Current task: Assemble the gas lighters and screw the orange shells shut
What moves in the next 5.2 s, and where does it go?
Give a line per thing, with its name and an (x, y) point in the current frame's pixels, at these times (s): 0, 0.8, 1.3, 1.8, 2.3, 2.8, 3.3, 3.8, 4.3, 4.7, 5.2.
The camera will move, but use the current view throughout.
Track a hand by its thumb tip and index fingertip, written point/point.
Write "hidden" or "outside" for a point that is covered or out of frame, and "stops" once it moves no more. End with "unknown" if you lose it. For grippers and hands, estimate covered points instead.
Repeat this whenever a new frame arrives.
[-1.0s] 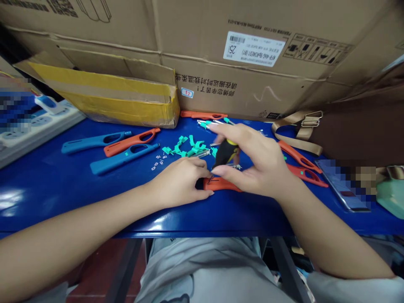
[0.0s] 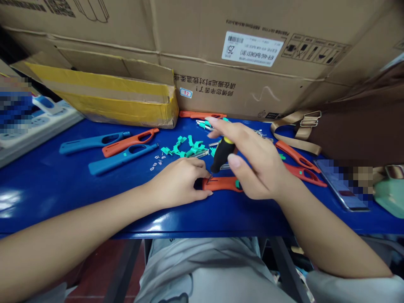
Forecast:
black and yellow screwdriver: (222, 154) (221, 155) (220, 156) (219, 158) (220, 156) (214, 158) (214, 157) (221, 159) (220, 156) (216, 163) (245, 146)
right hand: (223, 164)/(207, 130) (226, 159)/(207, 136) (227, 161)/(206, 137) (224, 161)/(207, 142) (228, 158)/(206, 134) (228, 157)/(202, 141) (221, 159)/(204, 144) (215, 168)/(206, 147) (222, 163)/(205, 140) (225, 168)/(201, 153) (244, 148)/(243, 130)

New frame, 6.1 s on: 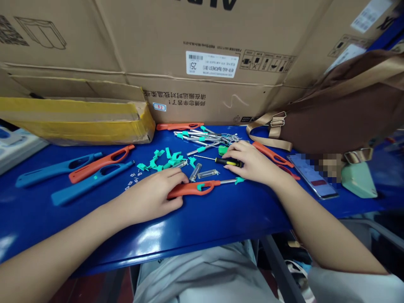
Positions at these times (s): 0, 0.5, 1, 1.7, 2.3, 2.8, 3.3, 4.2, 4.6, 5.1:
orange gas lighter with metal nozzle: (199, 188) (191, 177) (194, 176) (199, 183) (187, 163) (194, 164) (221, 122) (210, 125) (191, 131) (192, 126)
orange lighter shell half: (180, 125) (180, 125) (180, 125) (180, 125) (180, 125) (180, 125) (186, 124) (188, 121) (183, 149) (182, 150)
left hand: (181, 197)/(189, 189) (175, 182)/(179, 179) (182, 188)/(185, 178) (191, 193)/(184, 197) (174, 168)/(171, 177) (181, 172)/(177, 175) (179, 135)/(178, 126) (177, 137)/(175, 132) (171, 161)/(165, 167) (167, 159)/(163, 169)
right hand: (227, 166)/(224, 162) (246, 174)/(238, 172) (241, 180)/(236, 175) (222, 184)/(221, 186) (209, 163)/(208, 162) (214, 163)/(210, 158) (236, 125)/(234, 124) (220, 131)/(219, 128) (202, 133)/(202, 134) (199, 131)/(198, 127)

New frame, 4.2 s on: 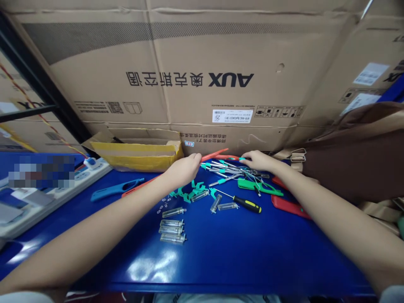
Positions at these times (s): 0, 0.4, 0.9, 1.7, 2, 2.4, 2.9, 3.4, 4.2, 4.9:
orange gas lighter with metal nozzle: (230, 157) (214, 163) (214, 158) (209, 162) (207, 163) (207, 162) (213, 160) stops
orange lighter shell half: (211, 155) (207, 180) (206, 182) (208, 183) (207, 180) (206, 182) (210, 186) (219, 202) (206, 199) (214, 215)
orange lighter shell half: hidden hidden hidden hidden hidden hidden hidden (214, 217) (230, 240) (228, 248)
left hand: (202, 168)/(200, 164) (198, 191)/(193, 195) (196, 189)/(191, 197) (198, 190)/(191, 198) (196, 187)/(195, 192) (195, 188)/(193, 194) (199, 194)/(200, 193) (217, 225)/(216, 193) (206, 203)/(208, 198) (216, 218)/(218, 209)
right hand: (239, 164)/(239, 160) (223, 165)/(223, 166) (220, 163)/(219, 159) (214, 168)/(213, 163) (212, 168)/(210, 163) (209, 165)/(208, 160) (214, 164)/(214, 170) (235, 198)/(249, 213) (237, 228)/(254, 236) (223, 227)/(218, 205)

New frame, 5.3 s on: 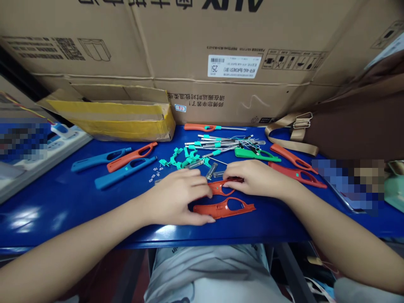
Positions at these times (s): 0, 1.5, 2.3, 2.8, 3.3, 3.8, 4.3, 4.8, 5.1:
metal nozzle tube with green collar and wires: hidden hidden (226, 147) (240, 107) (258, 102) (263, 129) (284, 119) (252, 147) (234, 164)
bunch of metal nozzle tubes with wires: (223, 144) (223, 144) (223, 144) (223, 144) (223, 144) (230, 135) (231, 126) (229, 126) (227, 132)
left hand: (213, 213)/(210, 195) (178, 161)/(176, 162) (189, 172)/(189, 174) (189, 168)/(186, 172) (192, 165)/(193, 168) (219, 144)/(219, 136) (217, 123)/(215, 124) (220, 121)/(217, 124) (213, 138)/(210, 137)
right hand: (226, 186)/(227, 185) (261, 141)/(269, 148) (225, 153)/(223, 151) (240, 113)/(238, 111) (249, 106)/(255, 110) (250, 128)/(253, 130) (274, 113)/(271, 119) (243, 148)/(236, 147) (242, 149)/(230, 149)

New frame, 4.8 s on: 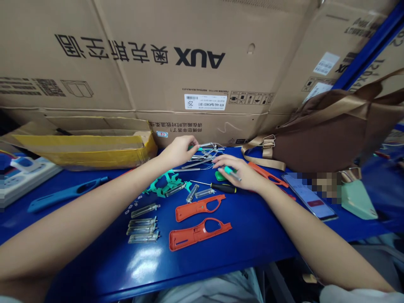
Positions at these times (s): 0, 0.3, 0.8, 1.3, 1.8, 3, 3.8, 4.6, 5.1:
metal nozzle tube with green collar and wires: (227, 170) (214, 186) (214, 183) (199, 153) (204, 145) (186, 173) (169, 165) (196, 196) (210, 191)
bunch of metal nozzle tubes with wires: (205, 152) (205, 156) (198, 155) (209, 151) (198, 159) stops
left hand: (198, 147)/(197, 149) (194, 162)/(192, 160) (217, 174)/(209, 173) (205, 162)/(203, 161) (200, 141)/(203, 149) (196, 176)/(183, 188) (181, 168)/(175, 179) (185, 173)/(191, 169) (189, 188)/(192, 185)
right hand: (220, 171)/(213, 171) (221, 171)/(210, 171) (211, 156)/(210, 151) (213, 144)/(214, 142) (214, 146)/(214, 143) (198, 187)/(198, 187) (201, 188)/(193, 186) (200, 208)/(201, 202) (220, 199)/(215, 194)

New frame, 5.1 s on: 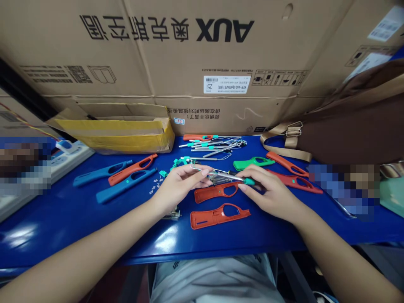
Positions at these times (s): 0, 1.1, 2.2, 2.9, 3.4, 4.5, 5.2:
metal nozzle tube with green collar and wires: (230, 177) (245, 203) (248, 205) (253, 207) (253, 208) (248, 210) (243, 211)
left hand: (211, 172)/(212, 169) (224, 206)/(222, 201) (218, 220)/(222, 206) (221, 218)/(223, 207) (221, 217)/(222, 209) (219, 214)/(223, 206) (218, 213)/(223, 207)
right hand: (240, 184)/(235, 180) (259, 204)/(252, 202) (261, 207)/(256, 209) (267, 209)/(262, 208) (263, 211)/(259, 209) (253, 211)/(245, 205) (238, 213)/(236, 213)

